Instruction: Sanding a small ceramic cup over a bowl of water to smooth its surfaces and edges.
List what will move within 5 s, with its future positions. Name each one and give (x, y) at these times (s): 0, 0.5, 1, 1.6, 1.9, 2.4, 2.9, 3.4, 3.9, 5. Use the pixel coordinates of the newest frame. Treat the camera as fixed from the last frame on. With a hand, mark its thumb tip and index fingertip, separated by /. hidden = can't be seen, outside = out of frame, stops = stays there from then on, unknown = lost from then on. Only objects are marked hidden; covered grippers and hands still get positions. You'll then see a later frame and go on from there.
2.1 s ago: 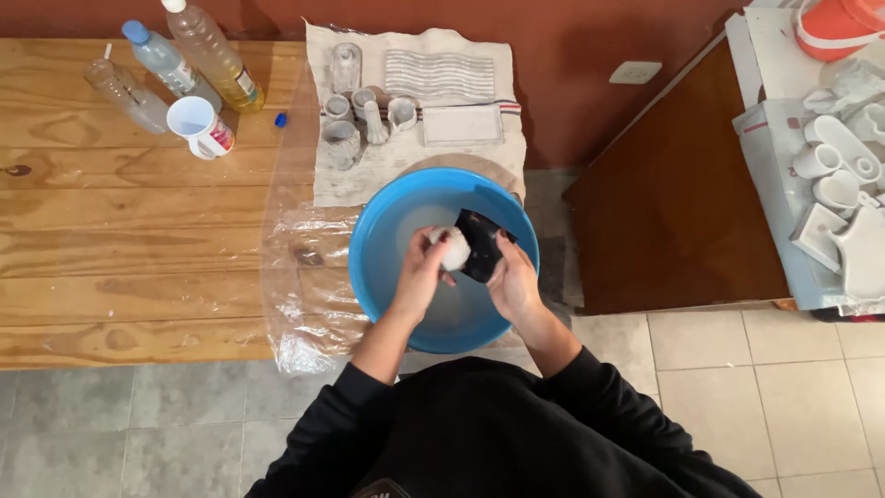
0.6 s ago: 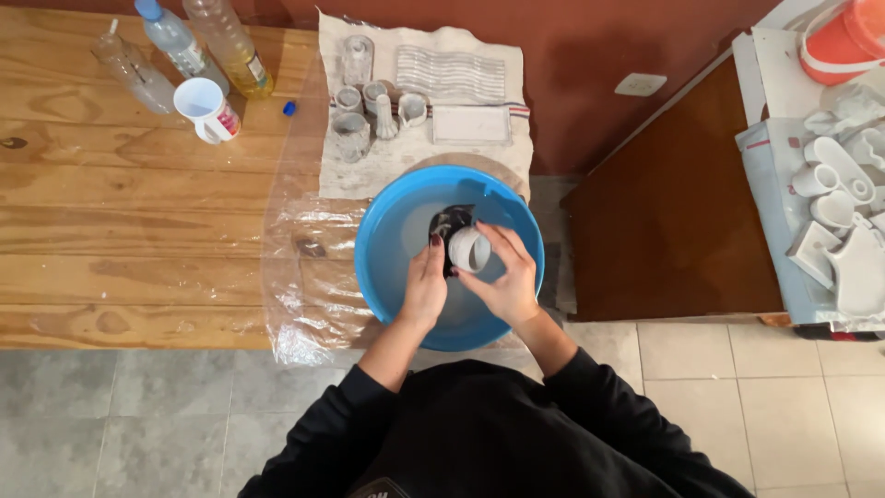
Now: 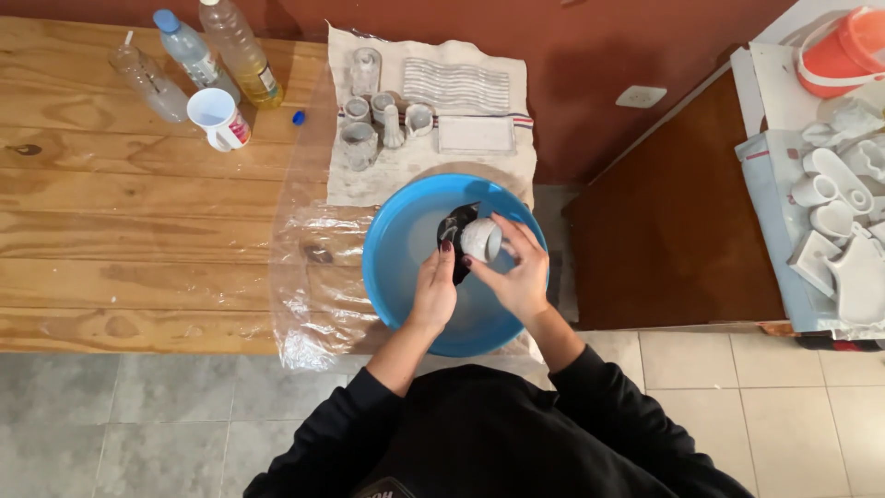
small white ceramic cup: (481, 239) (484, 235) (467, 231) (451, 250) (460, 239) (508, 227) (475, 241) (479, 238) (474, 243) (469, 249)
black sandpaper sheet: (455, 235) (452, 230) (442, 227) (435, 236) (444, 227) (467, 227) (458, 225) (460, 224) (458, 225) (454, 228)
left hand: (445, 243)/(466, 237) (431, 237)/(448, 230) (449, 263)/(454, 225) (423, 224)/(455, 220) (424, 219)/(460, 215) (446, 218)/(467, 212) (447, 229)/(471, 219) (449, 231)/(470, 221) (446, 231)/(468, 221) (442, 233)/(463, 226)
right hand: (468, 259)/(491, 216) (475, 256)/(498, 212) (458, 256)/(478, 207) (450, 280)/(454, 227) (458, 267)/(469, 214) (509, 244)/(520, 198) (480, 270)/(481, 213) (473, 265)/(486, 212) (473, 270)/(476, 218) (467, 277)/(473, 226)

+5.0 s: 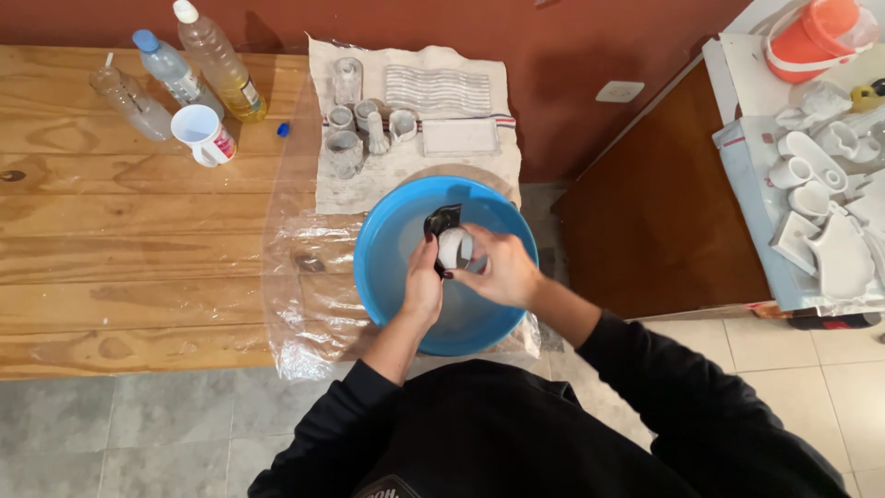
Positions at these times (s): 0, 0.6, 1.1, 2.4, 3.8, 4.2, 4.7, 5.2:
small white ceramic cup: (455, 249) (455, 247) (453, 244) (454, 244) (453, 245) (479, 242) (461, 238) (455, 247)
black sandpaper sheet: (440, 230) (440, 229) (440, 228) (438, 231) (437, 230) (423, 240) (435, 236) (438, 237)
left hand: (428, 235)/(449, 228) (429, 236)/(448, 231) (430, 236)/(448, 227) (428, 240)/(446, 232) (427, 238)/(444, 232) (410, 238)/(428, 226) (423, 237)/(443, 227) (426, 238)/(444, 231)
right hand: (455, 277)/(458, 226) (453, 275)/(460, 225) (459, 263)/(455, 220) (453, 257)/(457, 233) (451, 270)/(459, 220) (506, 244)/(464, 218) (478, 249)/(469, 219) (458, 271)/(456, 235)

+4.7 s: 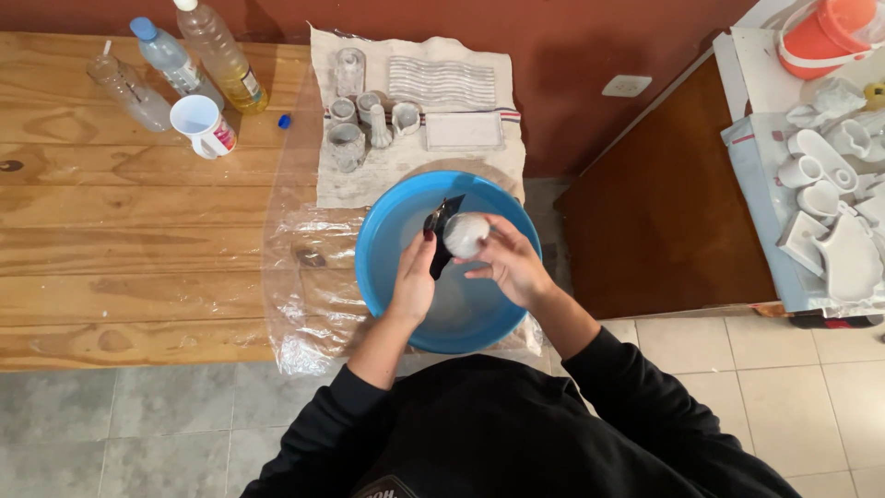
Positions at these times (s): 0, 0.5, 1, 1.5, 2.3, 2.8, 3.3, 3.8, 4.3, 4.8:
small white ceramic cup: (466, 235) (460, 245) (465, 248) (473, 234) (452, 239) (457, 250) (446, 247) (460, 256) (449, 255) (438, 246)
black sandpaper sheet: (440, 232) (442, 233) (436, 248) (437, 247) (462, 219) (472, 236) (474, 248) (491, 236) (460, 235) (453, 238)
left hand: (427, 233)/(448, 223) (431, 234)/(449, 228) (417, 236)/(421, 225) (412, 242)/(418, 228) (451, 256)/(446, 223) (458, 268)/(451, 229) (439, 259)/(441, 235) (478, 275)/(452, 235) (472, 272)/(444, 228) (412, 232)/(427, 219)
right hand: (484, 246)/(475, 216) (463, 268)/(462, 232) (466, 276)/(474, 229) (490, 248)/(482, 224) (460, 265)/(460, 215) (486, 230)/(466, 233) (493, 230)/(490, 239) (481, 230)/(483, 221) (474, 248)/(461, 229) (459, 240)/(453, 228)

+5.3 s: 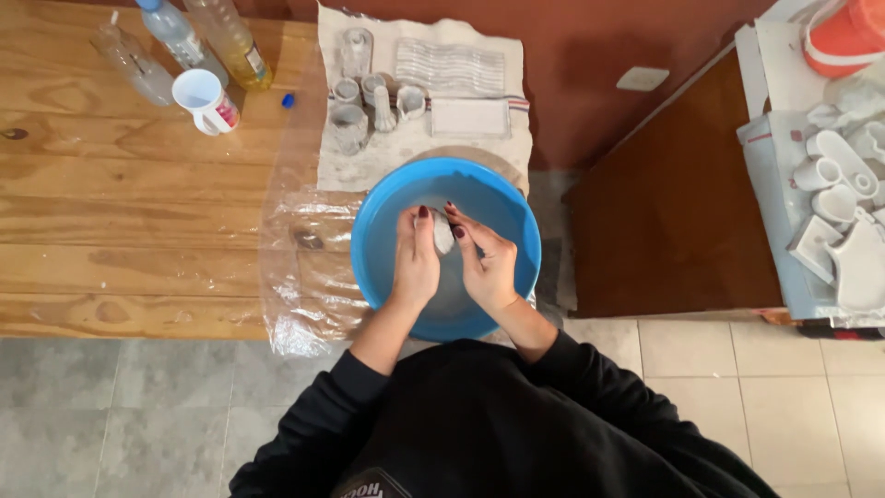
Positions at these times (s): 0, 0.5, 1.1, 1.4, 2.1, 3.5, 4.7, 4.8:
black sandpaper sheet: (454, 223) (450, 225) (442, 216) (444, 219) (443, 221) (453, 226) (456, 229) (464, 239)
left hand: (422, 214)/(431, 214) (418, 211)/(436, 220) (413, 213)/(434, 220) (410, 212)/(431, 218) (408, 211)/(429, 221) (402, 211)/(428, 219) (408, 213)/(437, 223) (412, 213)/(435, 221)
right hand: (457, 227)/(451, 214) (456, 234)/(449, 218) (453, 242)/(446, 225) (455, 248)/(444, 234) (455, 248)/(447, 233) (458, 257)/(446, 243) (462, 237)/(454, 224) (467, 235)/(457, 226)

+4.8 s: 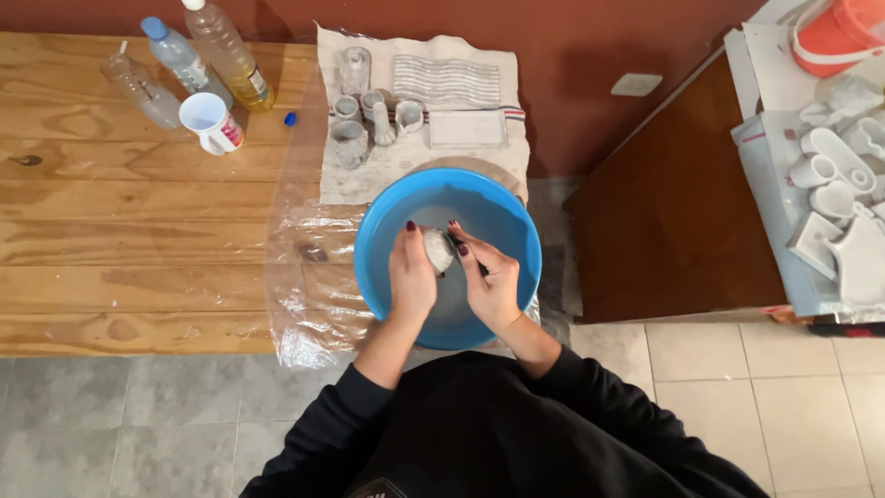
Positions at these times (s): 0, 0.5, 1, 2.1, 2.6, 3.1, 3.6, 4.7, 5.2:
small white ceramic cup: (437, 250) (441, 247) (440, 248) (443, 251) (436, 253) (429, 253) (424, 260) stops
black sandpaper sheet: (460, 249) (461, 248) (459, 249) (462, 250) (473, 253) (458, 246) (468, 270) (468, 279) (473, 279)
left hand: (409, 226)/(433, 233) (425, 232)/(429, 229) (422, 232)/(428, 228) (425, 234)/(431, 228) (408, 223)/(436, 234) (410, 223)/(440, 238) (410, 228)/(440, 244) (404, 228)/(431, 251) (416, 231)/(439, 259)
right hand: (463, 245)/(454, 236) (459, 244)/(451, 232) (457, 244)/(448, 231) (461, 247)/(451, 234) (481, 236)/(482, 234) (455, 295)/(447, 249) (457, 295)/(443, 252) (458, 277)/(441, 251) (465, 276)/(446, 255)

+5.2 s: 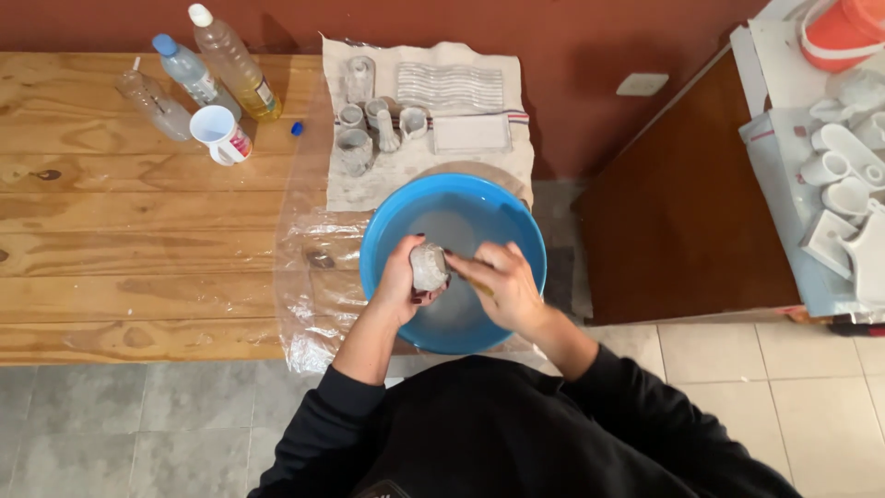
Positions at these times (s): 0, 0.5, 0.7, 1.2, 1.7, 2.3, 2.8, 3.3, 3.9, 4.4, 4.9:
small white ceramic cup: (429, 267) (428, 265) (430, 263) (432, 261) (426, 255) (426, 257) (425, 257) (433, 258) (440, 262) (437, 249) (440, 251)
black sandpaper sheet: (474, 281) (491, 277) (479, 281) (473, 278) (470, 285) (473, 289) (475, 289) (478, 271) (472, 267) (497, 251) (463, 249)
left hand: (419, 234)/(442, 262) (422, 233)/(443, 263) (414, 232)/(439, 255) (409, 237)/(431, 248) (401, 231)/(427, 242) (404, 231)/(431, 247) (401, 234)/(427, 246) (409, 235)/(431, 238) (425, 244)/(433, 243) (433, 247)/(429, 221) (438, 254)/(440, 226)
right hand: (467, 278)/(448, 258) (482, 276)/(461, 254) (470, 279)/(451, 256) (461, 279)/(449, 255) (462, 285)/(447, 260) (465, 287)/(450, 263) (465, 287)/(449, 263) (469, 272)/(461, 250) (464, 270)/(452, 250) (488, 248)/(480, 239) (473, 264)/(459, 244)

